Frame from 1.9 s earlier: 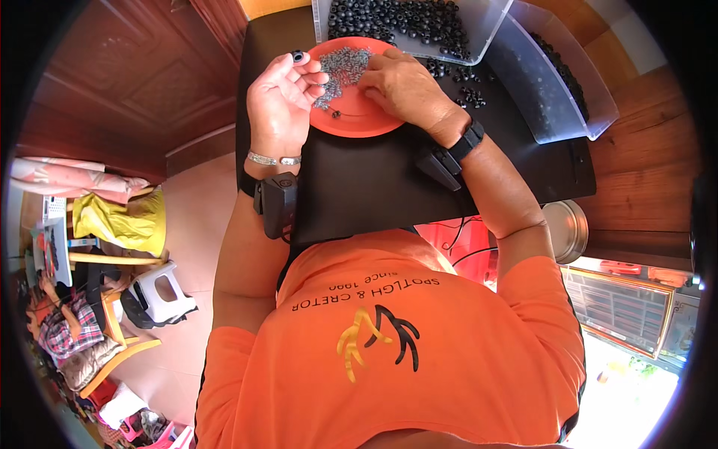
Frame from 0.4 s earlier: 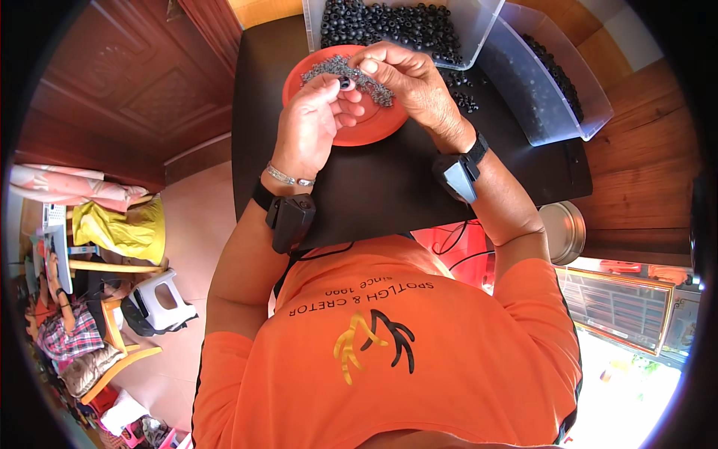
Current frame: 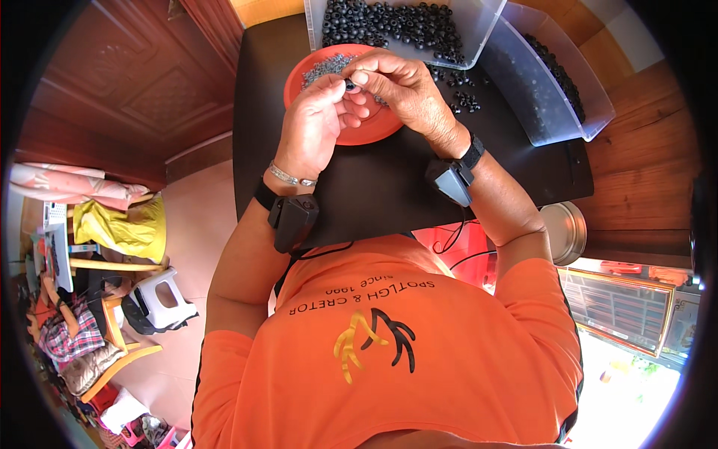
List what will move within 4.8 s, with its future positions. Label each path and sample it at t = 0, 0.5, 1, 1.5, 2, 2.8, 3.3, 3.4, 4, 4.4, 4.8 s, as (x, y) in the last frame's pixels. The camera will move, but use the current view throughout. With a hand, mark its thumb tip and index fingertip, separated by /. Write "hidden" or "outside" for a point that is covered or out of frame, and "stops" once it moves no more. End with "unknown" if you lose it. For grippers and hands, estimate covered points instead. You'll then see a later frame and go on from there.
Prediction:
black plastic cord-lock shell: (349, 84) (336, 81) (300, 62) (326, 73) (355, 86) (353, 86) (349, 90) (346, 91) (524, 2) hidden hidden
small black plastic plunger: hidden hidden (331, 122) (360, 71) (358, 77) (356, 84) hidden hidden hidden hidden hidden
left hand: (336, 82)/(348, 87) (323, 76)/(338, 76) (285, 64)/(302, 66) (311, 73)/(330, 77) (339, 85)/(354, 89) (339, 83)/(351, 87) (337, 85)/(356, 82) (332, 85)/(354, 79) (315, 77)/(338, 77) (320, 78)/(338, 81) (323, 79)/(340, 84)
right hand: (358, 79)/(346, 77) (347, 86)/(339, 69) (342, 123)/(329, 117) (366, 76)/(357, 67) (367, 81)/(359, 70) (364, 105)/(353, 78) (350, 101)/(348, 83) (348, 100)/(345, 84) (519, 12)/(528, 1) (456, 46)/(455, 36) (426, 79)/(424, 72)

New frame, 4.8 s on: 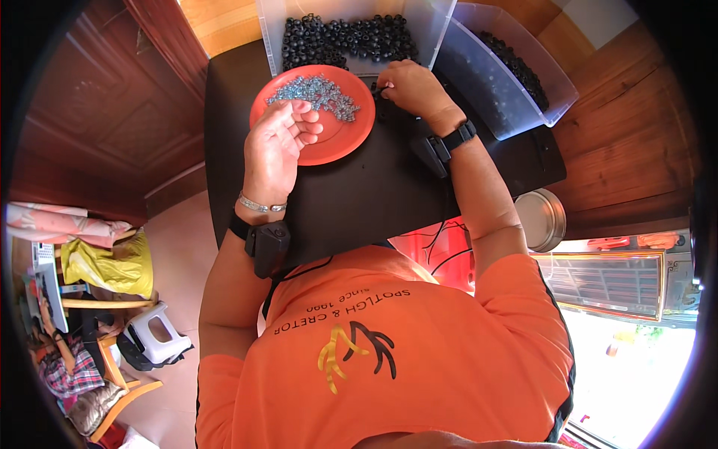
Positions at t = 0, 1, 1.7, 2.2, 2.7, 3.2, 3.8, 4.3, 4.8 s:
black plastic cord-lock shell: hidden (318, 119) (325, 118) (295, 106) (251, 98) (261, 97) (258, 95) (282, 91) (293, 100)
tiny metal spring: hidden hidden hidden hidden hidden hidden hidden (313, 75) (290, 95)
left hand: (284, 104)/(300, 108) (306, 112)/(319, 113) (318, 115)/(326, 121) (285, 108)/(298, 109) (243, 98)/(257, 98) (252, 99)/(266, 98) (249, 97)/(266, 95) (267, 94)/(287, 91) (284, 102)/(302, 99)
right hand: (386, 91)/(383, 84) (328, 127)/(319, 109) (337, 121)/(328, 117) (371, 76)/(369, 70) (371, 87)/(367, 81) (325, 107)/(311, 102) (317, 118)/(310, 111) (321, 77)/(315, 75) (300, 95)/(296, 91)

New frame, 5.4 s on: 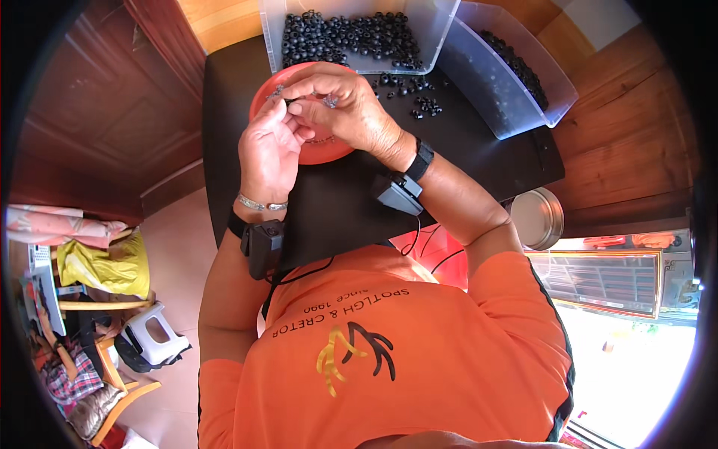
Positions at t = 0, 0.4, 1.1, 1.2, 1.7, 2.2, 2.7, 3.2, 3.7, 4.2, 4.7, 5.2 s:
black plastic cord-lock shell: (288, 102) (290, 97) (303, 101) (303, 102) (312, 105) (316, 110) (318, 109) (313, 107) (310, 106) (308, 112) (455, 6) hidden
small black plastic plunger: hidden hidden (335, 71) (330, 80) (329, 93) (318, 104) (318, 104) hidden hidden hidden hidden hidden
left hand: (276, 100)/(292, 93) (278, 99)/(292, 96) (289, 102)/(307, 102) (286, 101)/(306, 102) (298, 106)/(318, 108) (302, 109)/(319, 106) (303, 108)/(321, 106) (298, 107)/(312, 100) (295, 107)/(313, 98) (292, 109)/(315, 99) (283, 100)/(307, 97) (277, 101)/(298, 105)
right hand: (296, 108)/(287, 98) (382, 64)/(377, 56) (343, 68)/(331, 69) (338, 77)/(324, 76) (335, 94)/(330, 86) (329, 110)/(319, 96) (327, 102)/(318, 97) (317, 120)/(311, 96) (314, 120)/(309, 98) (312, 121)/(308, 109) (466, 13)/(483, 2) (401, 54)/(397, 50)

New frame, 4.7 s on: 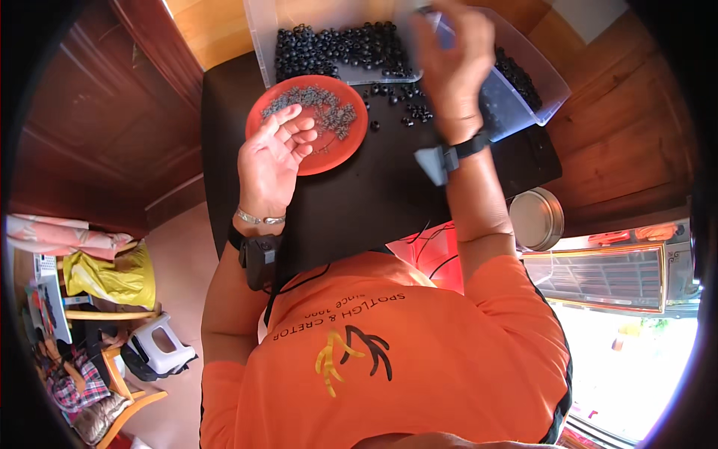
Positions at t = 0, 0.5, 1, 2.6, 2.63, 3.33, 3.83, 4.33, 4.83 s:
black plastic cord-lock shell: hidden hidden (356, 79) (275, 114) (274, 113) (266, 111) (295, 119) (299, 121) (294, 125)
left hand: (272, 116)/(295, 112) (267, 117)/(287, 119) (275, 119)/(296, 121) (264, 116)/(279, 115) (263, 115)/(277, 114) (256, 114)/(272, 112) (281, 119)/(298, 119) stops
right hand: (436, 15)/(451, 1) (385, 62)/(381, 58) (359, 85)/(355, 76) (369, 75)/(366, 69) (366, 77)/(363, 71) (321, 129)/(316, 127) (316, 105)/(309, 101) (314, 114)/(304, 108) (300, 130)/(293, 119)

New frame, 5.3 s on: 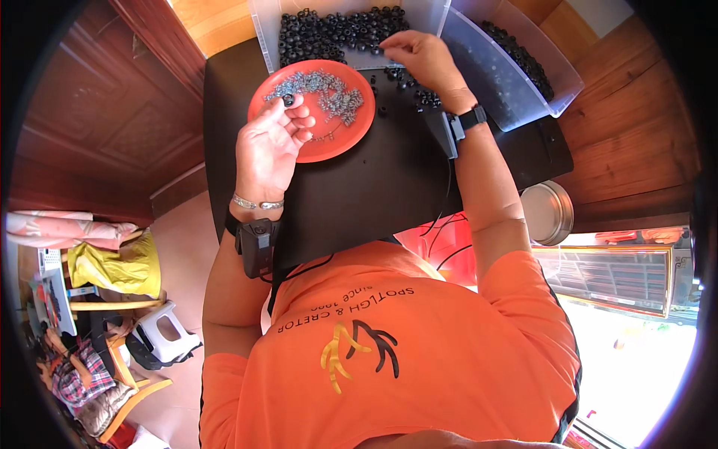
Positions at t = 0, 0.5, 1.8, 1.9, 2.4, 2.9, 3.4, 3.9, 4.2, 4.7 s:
black plastic cord-lock shell: (288, 100) (297, 103) (305, 108) (305, 107) (303, 108) (295, 115) hidden hidden hidden hidden
small black plastic plunger: hidden (356, 66) (305, 103) hidden hidden hidden hidden hidden hidden hidden
black plastic cord-lock shell: hidden hidden hidden hidden hidden hidden hidden hidden (376, 86) (323, 102)
left hand: (276, 102)/(290, 101) (285, 104)/(301, 105) (291, 106)/(307, 104) (291, 107)/(304, 103) (291, 107)/(302, 102) (287, 111)/(298, 105) (282, 105)/(300, 101) (271, 105)/(289, 105) (277, 104)/(295, 106) (300, 108)/(321, 109)
right hand: (387, 51)/(384, 45) (362, 71)/(358, 67) (310, 123)/(297, 100) (308, 124)/(297, 99) (310, 117)/(301, 98) (306, 127)/(297, 106) (353, 55)/(352, 40) (405, 49)/(403, 38) (377, 94)/(374, 82) (332, 113)/(323, 95)

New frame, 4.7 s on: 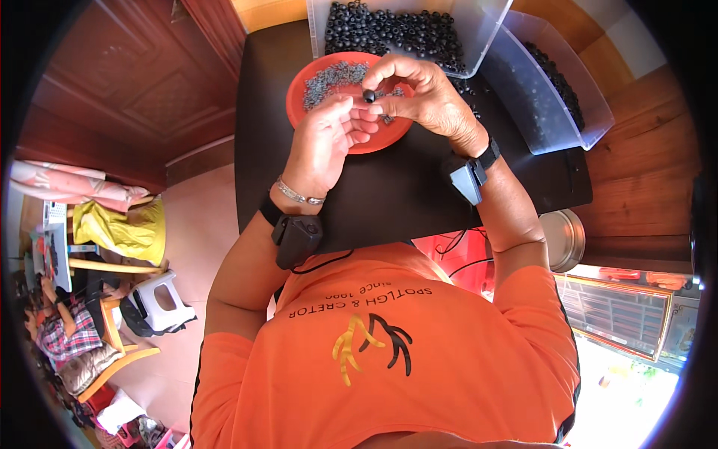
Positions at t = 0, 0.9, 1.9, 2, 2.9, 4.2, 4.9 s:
black plastic cord-lock shell: (369, 95) (354, 99) (319, 80) (315, 79) (359, 101) (335, 90) (348, 94)
left hand: (344, 97)/(365, 101) (342, 95)/(360, 94) (311, 81)/(325, 83) (304, 78)/(319, 80) (346, 97)/(358, 101) (323, 89)/(335, 91) (334, 90)/(350, 96)
right hand: (376, 108)/(370, 88) (358, 111)/(355, 93) (369, 98)/(362, 90) (375, 120)/(372, 113) (369, 97)/(363, 88) (413, 55)/(411, 50) (440, 76)/(438, 69)

